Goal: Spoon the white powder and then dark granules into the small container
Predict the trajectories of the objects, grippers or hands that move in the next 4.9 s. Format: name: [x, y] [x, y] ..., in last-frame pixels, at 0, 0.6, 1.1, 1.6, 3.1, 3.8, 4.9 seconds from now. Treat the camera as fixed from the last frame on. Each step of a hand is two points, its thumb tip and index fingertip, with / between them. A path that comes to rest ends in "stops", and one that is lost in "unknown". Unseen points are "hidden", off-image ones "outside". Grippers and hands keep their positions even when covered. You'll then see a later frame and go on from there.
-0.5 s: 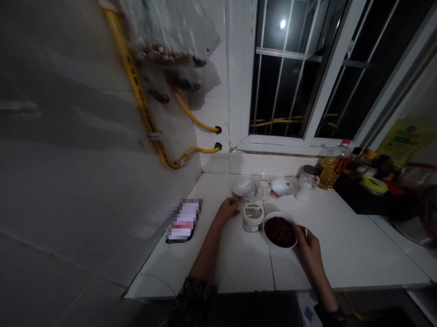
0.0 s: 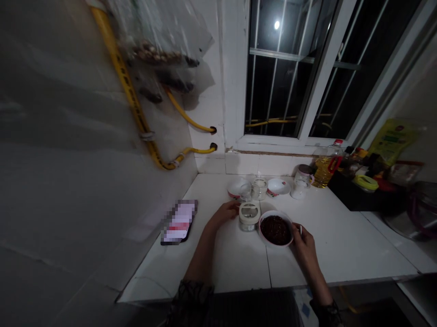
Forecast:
small white plastic spoon: [300, 230] [300, 229] [299, 208] [280, 198] [285, 196] [278, 198] [293, 218]
left hand: [235, 214]/[242, 206] [238, 210]/[241, 201] [239, 211]/[244, 205] [239, 210]/[243, 206] [239, 200]/[230, 190] [235, 199]/[237, 191] [248, 230]/[250, 207]
right hand: [291, 224]/[287, 226] [290, 224]/[285, 225] [288, 208]/[284, 207] [272, 201]/[267, 193] [277, 195]/[275, 194] [269, 201]/[264, 201] [280, 220]/[279, 220]

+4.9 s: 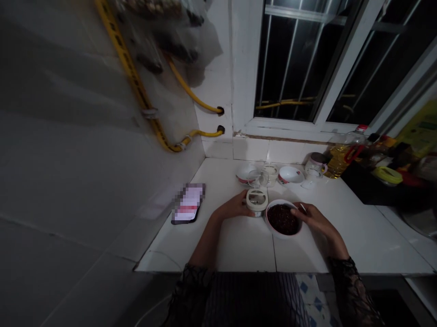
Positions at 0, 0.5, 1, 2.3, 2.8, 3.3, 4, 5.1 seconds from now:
white bowl of dark red chili mixture: [283, 218] [283, 209] [281, 204] stops
small white plastic spoon: [302, 208] [296, 198] [304, 189] [298, 189] [294, 194] [293, 194] [288, 192] [287, 198]
left hand: [255, 216]/[258, 194] [254, 215]/[257, 192] [255, 212]/[257, 190] [253, 184]/[247, 194] [250, 200]/[247, 194] [252, 212]/[250, 191] [253, 200]/[250, 190] [250, 199]/[249, 191]
right hand: [289, 209]/[287, 209] [288, 199]/[294, 207] [295, 187]/[293, 195] [312, 179]/[301, 187] [304, 183]/[301, 189] [302, 185]/[298, 193] [297, 187]/[294, 192] [292, 189]/[293, 193]

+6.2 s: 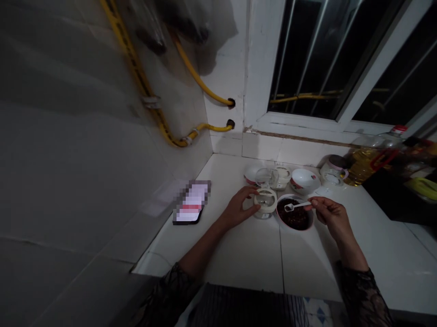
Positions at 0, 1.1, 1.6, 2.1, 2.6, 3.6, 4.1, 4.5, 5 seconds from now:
small white plastic spoon: [297, 205] [295, 204] [279, 202] [302, 203] [302, 204] [299, 206] [299, 201] [279, 201] [303, 199]
right hand: [312, 200]/[307, 201] [310, 200]/[308, 202] [293, 206]/[285, 205] [311, 195]/[309, 201] [312, 194]/[312, 202] [307, 196]/[307, 205] [312, 194]/[311, 198] [290, 204]/[283, 205] [314, 195]/[311, 201]

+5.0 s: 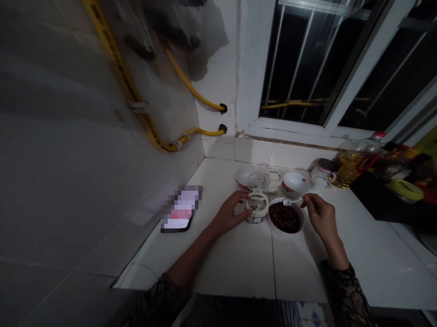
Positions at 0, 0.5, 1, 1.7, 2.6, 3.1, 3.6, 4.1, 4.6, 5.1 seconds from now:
small white plastic spoon: [293, 202] [287, 208] [288, 207] [267, 210] [287, 209] [286, 209] [286, 204] [270, 201] [281, 206] [285, 206]
right hand: [304, 198]/[301, 203] [297, 199]/[296, 204] [299, 200]/[298, 203] [275, 214]/[268, 215] [297, 199]/[296, 205] [295, 200]/[296, 208] [298, 196]/[298, 200] [286, 203]/[279, 204] [290, 198]/[288, 205] [296, 196]/[296, 202]

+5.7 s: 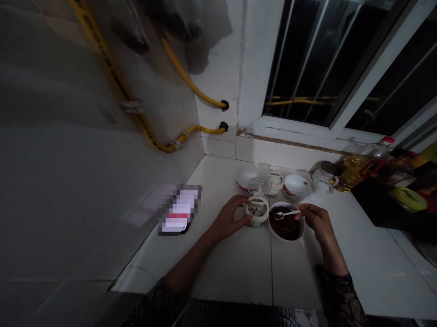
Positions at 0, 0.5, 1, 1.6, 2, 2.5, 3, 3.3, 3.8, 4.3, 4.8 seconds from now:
small white plastic spoon: [287, 213] [284, 209] [281, 205] [287, 214] [288, 214] [283, 206] [285, 204] [283, 213] stops

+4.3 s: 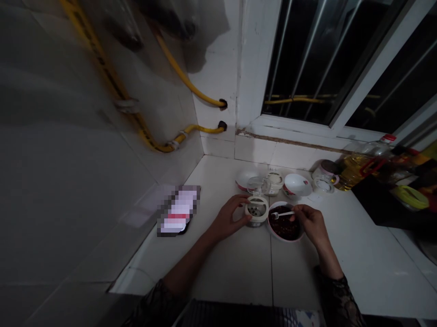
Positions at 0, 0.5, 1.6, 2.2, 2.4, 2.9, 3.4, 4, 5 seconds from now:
small white plastic spoon: [283, 214] [285, 214] [283, 216] [287, 216] [287, 216] [288, 211] [279, 206] [282, 215] [284, 216]

